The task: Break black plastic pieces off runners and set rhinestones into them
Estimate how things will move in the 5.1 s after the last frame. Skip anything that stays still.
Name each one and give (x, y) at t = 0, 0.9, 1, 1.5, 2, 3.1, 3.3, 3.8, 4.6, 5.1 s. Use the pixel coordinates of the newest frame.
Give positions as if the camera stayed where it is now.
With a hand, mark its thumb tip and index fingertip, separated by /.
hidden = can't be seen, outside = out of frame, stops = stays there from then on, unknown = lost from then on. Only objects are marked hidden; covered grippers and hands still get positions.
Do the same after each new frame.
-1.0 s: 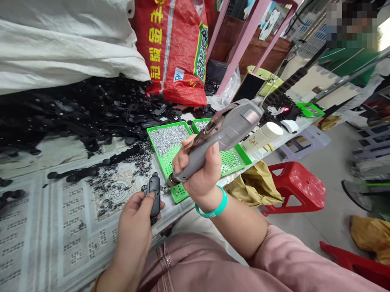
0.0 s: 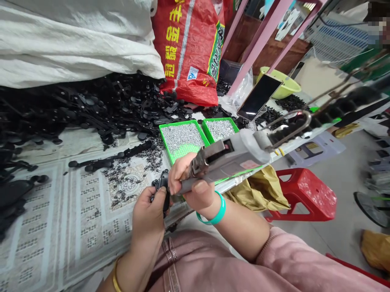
grey electric screwdriver: (224, 160) (241, 131) (234, 125) (212, 121) (233, 125) (218, 157) (222, 162) (193, 136) (227, 132) (221, 120)
black oblong plastic assembly: (164, 193) (167, 209) (166, 211) (165, 209) (168, 205) (168, 208) (168, 208) (160, 189) (164, 173) (154, 182)
left hand: (166, 186)/(164, 195) (173, 192)/(168, 191) (172, 193)/(167, 192) (170, 192)/(164, 191) (170, 192)/(162, 190) (171, 190)/(165, 192) (171, 189)/(165, 192) (162, 182)/(147, 165) (156, 190)/(155, 191) (156, 194)/(148, 199)
right hand: (194, 182)/(180, 175) (225, 140)/(205, 135) (221, 130)/(203, 129) (200, 124)/(188, 128) (224, 128)/(200, 130) (189, 181)/(175, 176) (187, 184)/(174, 177) (165, 168)/(174, 152) (199, 143)/(198, 137) (208, 122)/(197, 126)

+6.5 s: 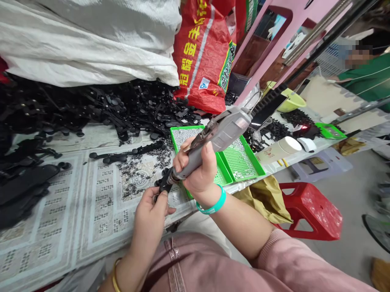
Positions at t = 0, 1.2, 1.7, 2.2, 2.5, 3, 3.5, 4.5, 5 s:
grey electric screwdriver: (213, 140) (209, 153) (220, 146) (282, 133) (276, 131) (256, 126) (246, 120) stops
black plastic frame with round-tipped arms: (110, 157) (110, 157) (110, 157) (110, 157) (108, 154) (167, 181) (176, 180) (114, 201) (113, 204)
left hand: (167, 191)/(164, 194) (165, 188)/(164, 194) (166, 186)/(163, 191) (94, 163)/(102, 150) (103, 157)/(107, 156) (173, 192)/(175, 187) (180, 195)/(178, 191) (121, 194)/(119, 194) (120, 197)/(114, 192)
right hand: (208, 143)/(185, 146) (185, 175)/(172, 173) (202, 172)/(176, 159) (256, 140)/(238, 133) (256, 137)/(242, 139) (241, 133)/(240, 130) (175, 179)/(176, 184) (139, 170)/(141, 173) (143, 161)/(144, 160)

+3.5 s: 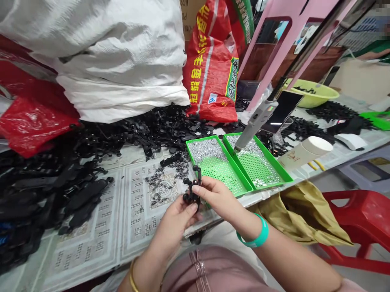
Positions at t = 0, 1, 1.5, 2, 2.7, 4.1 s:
black plastic frame with round-tipped arms: (193, 188) (142, 208) (141, 210) (144, 211) (143, 213) (147, 210)
left hand: (198, 203)/(196, 199) (150, 201)/(148, 202) (149, 204)/(144, 201) (151, 205)/(145, 201) (150, 205)/(146, 201) (156, 201)/(148, 197)
right hand: (192, 188)/(193, 192) (162, 181)/(163, 183) (164, 173)/(165, 172) (162, 173)/(162, 173) (161, 173)/(161, 173) (155, 202)/(157, 201)

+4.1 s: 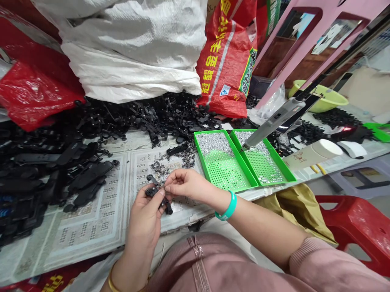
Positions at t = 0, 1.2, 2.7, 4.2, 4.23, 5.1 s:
black plastic frame with round-tipped arms: (158, 195) (167, 201) (173, 208) (148, 189) (149, 188) (156, 183)
left hand: (166, 187)/(157, 184) (172, 189)/(165, 190) (180, 197)/(175, 196) (156, 189)/(154, 185) (158, 189)/(155, 185) (161, 190)/(161, 182)
right hand: (165, 188)/(166, 187) (167, 186)/(169, 184) (176, 195)/(178, 194) (168, 183)/(168, 184) (169, 186)/(169, 187) (168, 194)/(173, 195)

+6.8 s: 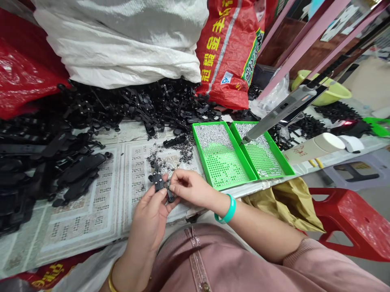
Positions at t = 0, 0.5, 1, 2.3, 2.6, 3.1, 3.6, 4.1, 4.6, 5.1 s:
black plastic frame with round-tipped arms: (160, 182) (159, 179) (201, 166) (196, 176) (196, 175) (189, 180) (188, 190) (183, 186) (184, 184) (182, 181)
black plastic cover shell: hidden hidden hidden (168, 167) (169, 170) (167, 179) (164, 185) (170, 186) (172, 186) (173, 183)
left hand: (168, 187)/(167, 178) (166, 185)/(164, 176) (172, 164)/(169, 161) (175, 172)/(169, 162) (171, 175)/(170, 163) (179, 175)/(173, 168) (177, 177)/(171, 174) (170, 179)/(171, 168) (172, 180)/(173, 170) (176, 179)/(176, 170)
right hand: (169, 190)/(177, 190) (170, 181)/(176, 184) (189, 167)/(192, 155) (186, 169)/(186, 164) (187, 166)/(187, 160) (181, 178)/(178, 166) (178, 183)/(181, 180) (174, 177)/(176, 177) (175, 179)/(177, 178) (175, 180)/(176, 174)

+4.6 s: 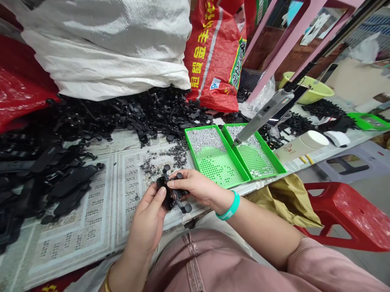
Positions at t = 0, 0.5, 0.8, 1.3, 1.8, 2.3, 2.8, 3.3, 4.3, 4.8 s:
black plastic frame with round-tipped arms: (176, 189) (175, 186) (174, 186) (175, 184) (172, 184) (173, 182) (173, 183) (174, 182) (170, 187) (168, 187)
black plastic cover shell: (165, 192) (165, 189) (165, 189) (165, 189) (164, 187) (163, 183) (164, 185) (165, 186) (166, 189) (163, 182)
left hand: (164, 186)/(165, 176) (168, 185)/(168, 175) (168, 186)/(168, 176) (167, 185)/(167, 176) (167, 183)/(166, 175) (176, 193)/(166, 172) (178, 198)/(169, 172) (176, 198)/(168, 174) (169, 188)/(170, 182) (172, 188)/(166, 176)
right hand: (167, 184)/(169, 184) (167, 185)/(168, 180) (168, 186)/(169, 178) (168, 187)/(169, 174) (167, 186)/(171, 173) (166, 184)/(173, 172) (165, 185)/(173, 172) (166, 185)/(169, 174) (169, 183)/(170, 174) (165, 185)/(166, 174)

